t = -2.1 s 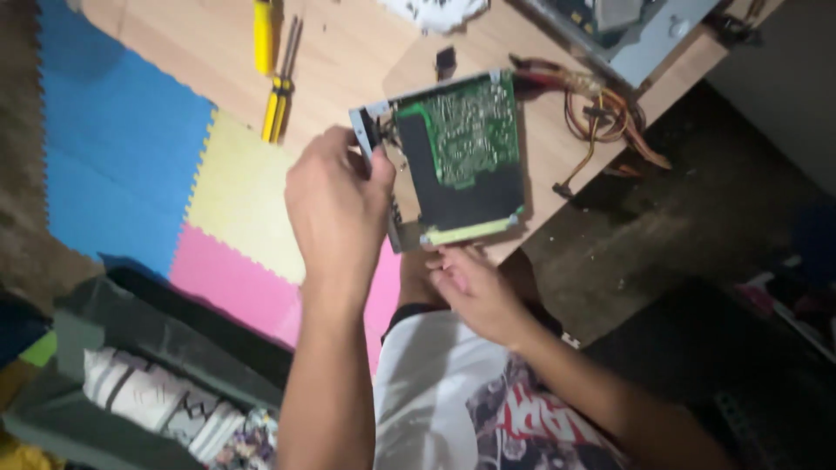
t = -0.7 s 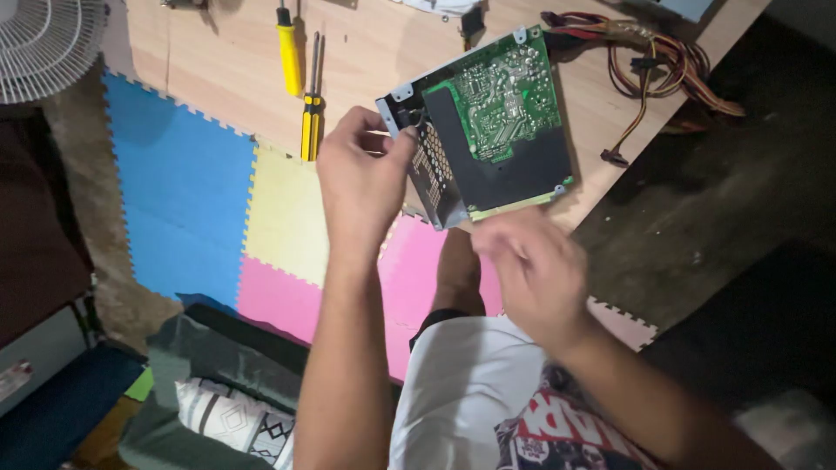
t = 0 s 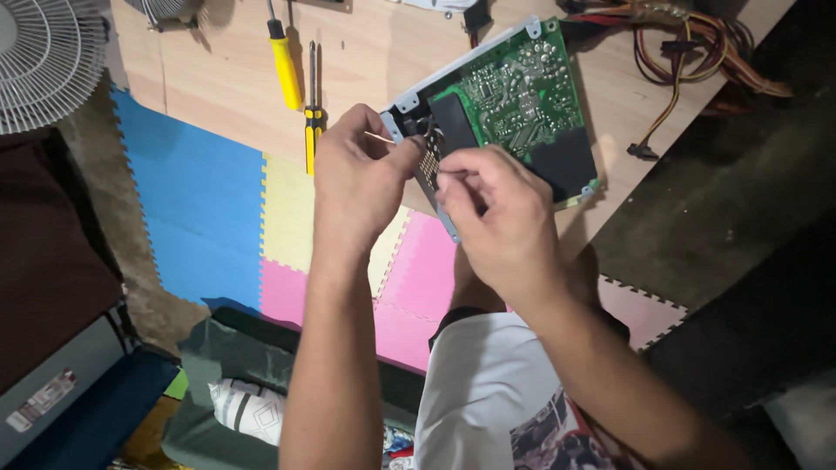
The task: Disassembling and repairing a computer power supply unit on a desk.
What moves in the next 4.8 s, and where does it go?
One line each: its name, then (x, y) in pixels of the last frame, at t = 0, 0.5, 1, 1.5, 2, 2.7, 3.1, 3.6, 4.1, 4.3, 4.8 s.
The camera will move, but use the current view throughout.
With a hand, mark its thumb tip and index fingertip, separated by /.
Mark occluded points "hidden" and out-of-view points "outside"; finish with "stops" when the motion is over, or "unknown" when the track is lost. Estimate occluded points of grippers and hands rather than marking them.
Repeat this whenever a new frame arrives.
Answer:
open power supply unit with green circuit board: (494, 124) (483, 117) (485, 92) (473, 83) (470, 84) (479, 79) (482, 72) (484, 74) (478, 79) (475, 72) (467, 67)
left hand: (415, 142)/(388, 148) (408, 142)/(382, 149) (401, 135)/(379, 146) (400, 122)/(379, 138) (406, 110)/(376, 138) (405, 109)/(382, 135) (404, 109)/(384, 132) (405, 110)/(388, 131) stops
right hand: (445, 178)/(447, 167) (436, 168)/(434, 151) (422, 138)/(414, 117) (418, 137)/(412, 85) (417, 132)/(411, 84) (415, 137)/(408, 66) (419, 130)/(415, 54) (419, 136)/(418, 59) (421, 130)/(415, 63) (418, 127)/(413, 59) (411, 127)/(419, 49)

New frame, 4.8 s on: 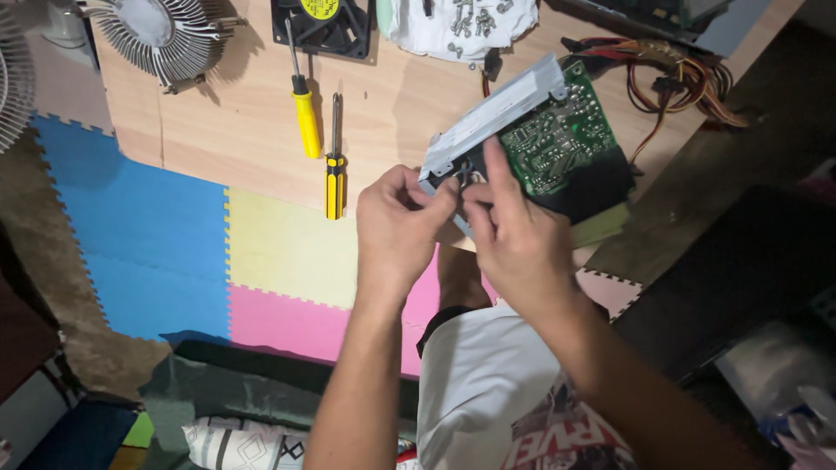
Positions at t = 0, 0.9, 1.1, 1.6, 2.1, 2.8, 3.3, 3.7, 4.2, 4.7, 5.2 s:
open power supply unit with green circuit board: (528, 148) (523, 157) (516, 166) (498, 181) (499, 183) (498, 178) (502, 176) (521, 173) (524, 168) (525, 174) (484, 175)
left hand: (454, 183)/(436, 200) (448, 175)/(439, 201) (418, 188)/(436, 196) (434, 195)/(429, 180) (437, 193)/(434, 188) (435, 191)/(435, 188) (437, 185)/(439, 184) (435, 186)/(440, 184) (438, 193)/(436, 182) (444, 193)/(410, 173) (431, 191)/(396, 169)
right hand: (468, 199)/(490, 135) (454, 223)/(485, 144) (447, 224)/(479, 133) (446, 225)/(469, 131) (454, 220)/(475, 122) (449, 220)/(482, 114) (445, 224)/(477, 119) (448, 223)/(478, 124) (454, 224)/(468, 130) (459, 216)/(493, 117) (456, 215)/(484, 114)

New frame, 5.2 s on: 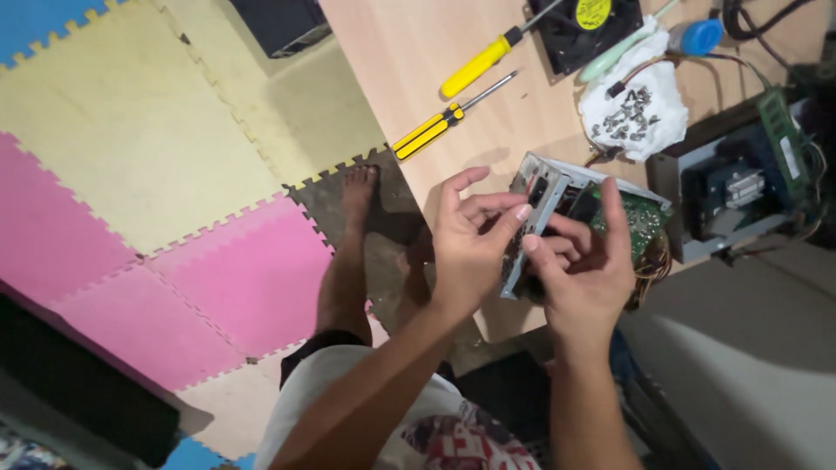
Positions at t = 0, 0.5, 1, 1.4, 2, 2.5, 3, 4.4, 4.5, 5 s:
open power supply unit with green circuit board: (584, 227) (606, 227) (624, 236) (629, 238) (639, 239) (626, 242) (604, 242) (599, 231) stops
yellow and black striped screwdriver: (451, 117) (451, 117) (451, 117) (451, 117) (451, 117) (451, 117) (480, 141) (489, 214) stops
left hand: (521, 211)/(488, 173) (536, 231)/(519, 187) (554, 247)/(520, 196) (555, 241)/(521, 190) (552, 239)/(529, 201) (533, 228)/(536, 199) (468, 184)/(455, 150) (468, 218)/(469, 201) (468, 218)/(470, 201) (465, 205)/(463, 214)
right hand: (532, 243)/(610, 185) (548, 250)/(626, 199) (581, 268)/(642, 209) (607, 266)/(654, 206) (579, 247)/(630, 201) (566, 237)/(616, 215) (562, 239)/(615, 215) (563, 235)/(611, 213) stops

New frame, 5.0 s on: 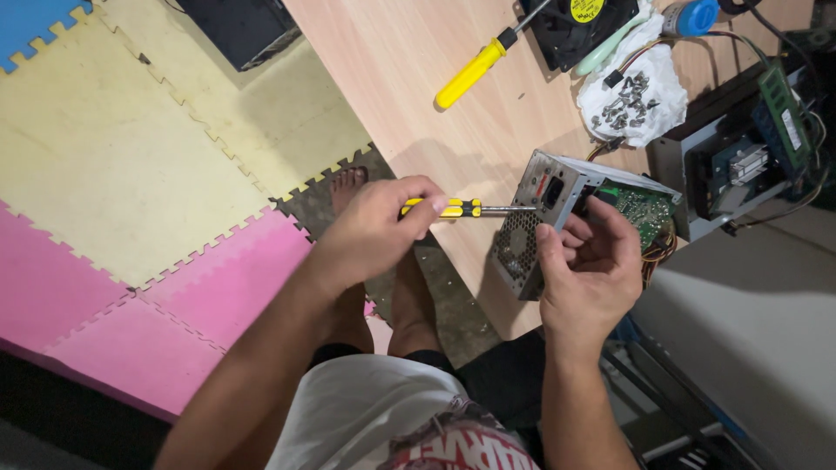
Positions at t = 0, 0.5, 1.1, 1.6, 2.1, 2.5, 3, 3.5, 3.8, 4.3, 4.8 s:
yellow and black striped screwdriver: (466, 209) (470, 199) (476, 205) (472, 210) (470, 214) (472, 211) (475, 201) (475, 207) (483, 214) (491, 220) (482, 207)
left hand: (442, 203)/(440, 212) (449, 177)/(438, 215) (474, 198)/(454, 201) (477, 217)/(450, 213) (481, 228)/(473, 203) (482, 222)/(475, 199) (481, 214)/(473, 196) (471, 216)/(473, 197) (474, 227)/(474, 199) (471, 231)/(470, 209) (493, 225)/(475, 200)
right hand: (546, 229)/(594, 203) (544, 227)/(591, 202) (541, 232)/(588, 196) (535, 235)/(580, 195) (532, 236)/(576, 196) (533, 235)/(578, 198) (532, 235)/(579, 198) (535, 235)/(579, 198) (536, 235)/(579, 202) stops

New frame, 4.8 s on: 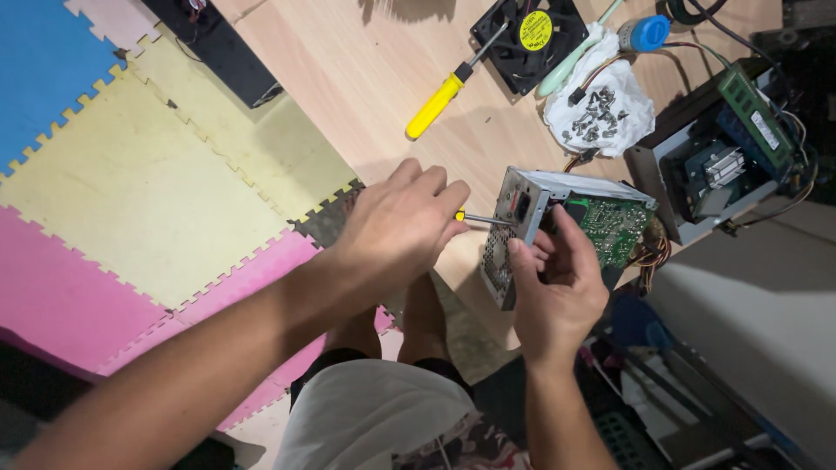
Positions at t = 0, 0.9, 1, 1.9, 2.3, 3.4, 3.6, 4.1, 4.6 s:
open power supply unit with green circuit board: (566, 235) (562, 238) (562, 237) (598, 233) (624, 232) (609, 231) (601, 232) (590, 233) (598, 244)
yellow and black striped screwdriver: (458, 215) (458, 224) (459, 221) (447, 204) (441, 194) (446, 203) (449, 203) (464, 206) (435, 193)
left hand: (466, 231)/(451, 208) (470, 229)/(438, 230) (470, 227)/(438, 230) (487, 217)/(466, 213) (488, 202)/(448, 214) (485, 209)/(468, 212) (487, 217)/(474, 219) (494, 219)/(498, 203) (466, 213)/(465, 192)
right hand: (516, 244)/(558, 211) (514, 247)/(553, 215) (513, 247)/(553, 215) (538, 272)/(570, 239) (542, 262)/(558, 221) (533, 260)/(539, 223) (525, 260)/(530, 221) (517, 259)/(523, 224) (554, 305)/(562, 252)

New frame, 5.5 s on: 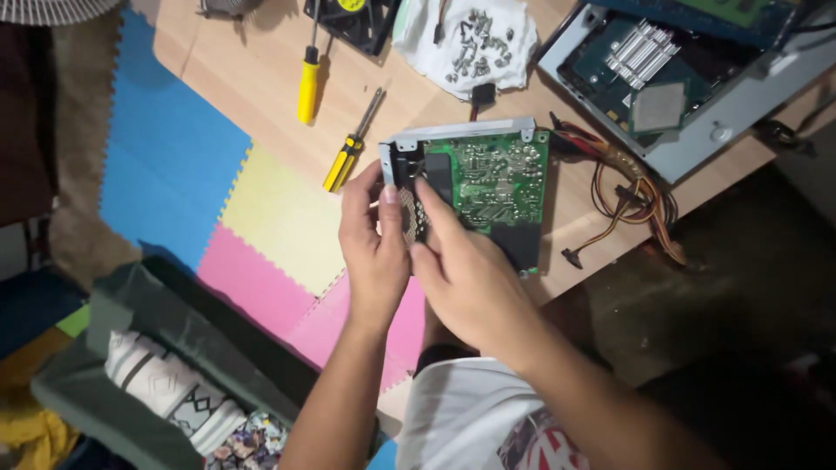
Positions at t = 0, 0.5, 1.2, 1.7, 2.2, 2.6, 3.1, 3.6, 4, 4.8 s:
open power supply unit with green circuit board: (465, 196) (462, 194) (425, 196) (415, 193) (422, 197) (415, 195) (473, 197) (492, 183) (492, 172) (504, 189)
left hand: (390, 190)/(383, 163) (394, 191)/(382, 159) (377, 210)/(353, 191) (359, 216)/(342, 194) (370, 213)/(355, 191) (389, 194)/(364, 168) (421, 172)/(396, 153) (427, 172)/(409, 140) (437, 168)/(421, 145) (446, 186)/(424, 160)
right hand: (417, 249)/(423, 184) (418, 222)/(413, 159) (406, 178)/(393, 145) (416, 173)/(403, 141) (416, 171)/(406, 143) (395, 146)/(391, 123) (447, 243)/(437, 218) (453, 183)/(450, 151) (446, 162)/(464, 113) (443, 172)/(462, 136)

